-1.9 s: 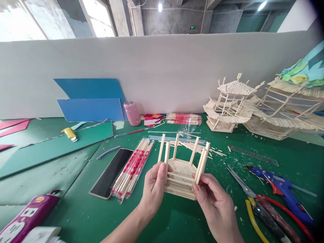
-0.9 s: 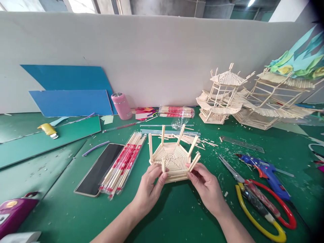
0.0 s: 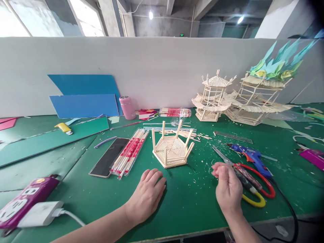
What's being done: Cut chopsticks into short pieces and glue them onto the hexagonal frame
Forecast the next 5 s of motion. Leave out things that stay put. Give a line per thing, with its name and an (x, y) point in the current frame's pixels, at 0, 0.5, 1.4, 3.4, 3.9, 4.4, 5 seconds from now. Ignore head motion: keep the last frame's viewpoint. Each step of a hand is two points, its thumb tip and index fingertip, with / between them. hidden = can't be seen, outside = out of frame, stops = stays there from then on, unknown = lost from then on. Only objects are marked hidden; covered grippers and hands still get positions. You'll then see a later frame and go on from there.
short chopstick piece: hidden hidden hidden hidden (210, 131) (202, 158) (189, 168)
right hand: (222, 168)/(215, 173) (213, 165)/(216, 158) unknown

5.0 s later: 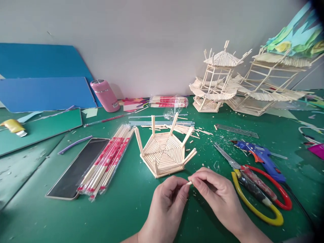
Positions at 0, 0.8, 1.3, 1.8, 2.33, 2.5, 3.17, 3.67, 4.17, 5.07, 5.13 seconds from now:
red and yellow scissors: (243, 174) (243, 174) (243, 174) (243, 174) (243, 172) (243, 173) (273, 197) (237, 211) (232, 196) (212, 207) (210, 208)
short chopstick piece: (189, 183) (191, 188) (191, 187) (188, 190) (187, 187) (187, 187) (196, 183) (197, 179) (218, 203) (204, 221) (203, 222)
left hand: (192, 186)/(193, 193) (192, 189)/(191, 202) unknown
right hand: (194, 180)/(192, 188) (191, 185)/(192, 192) (192, 183)/(194, 191) (193, 192)/(188, 193) (252, 188)/(251, 171) (254, 190)/(251, 173) (267, 215)/(264, 190) (245, 237)/(240, 191) (233, 218)/(232, 183) unknown

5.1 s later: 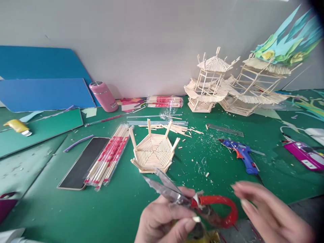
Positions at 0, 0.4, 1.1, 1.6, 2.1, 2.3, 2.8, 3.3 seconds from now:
red and yellow scissors: (191, 195) (174, 203) (163, 195) (164, 205) (163, 194) (162, 194) (160, 191) (165, 187)
short chopstick piece: (181, 203) (172, 210) (163, 196) (163, 201) (161, 190) (162, 189) (161, 189) (168, 186)
right hand: (233, 198)/(228, 182) (194, 205)/(191, 199) (220, 180)/(215, 176) (191, 186)/(182, 172) (195, 206)/(192, 200) (200, 187)/(192, 203) (188, 207)/(185, 192) (186, 193)/(180, 183)

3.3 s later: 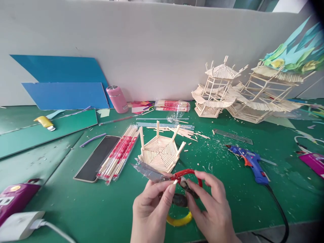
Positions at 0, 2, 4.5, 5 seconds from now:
short chopstick piece: (175, 182) (178, 182) (218, 193) (198, 175)
left hand: (177, 187)/(177, 183) (178, 185)/(181, 189) (216, 193)/(218, 200) (198, 174)/(197, 184)

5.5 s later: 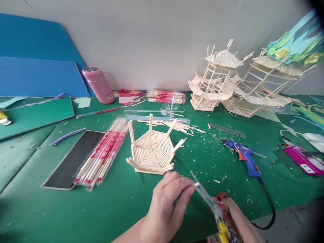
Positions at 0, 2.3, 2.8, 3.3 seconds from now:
red and yellow scissors: (219, 216) hidden hidden (208, 228)
short chopstick piece: (196, 184) (196, 195) (196, 200) (195, 201)
left hand: (190, 188)/(197, 187) (202, 205)/(206, 195) (200, 210)/(206, 201) (197, 208)/(204, 202)

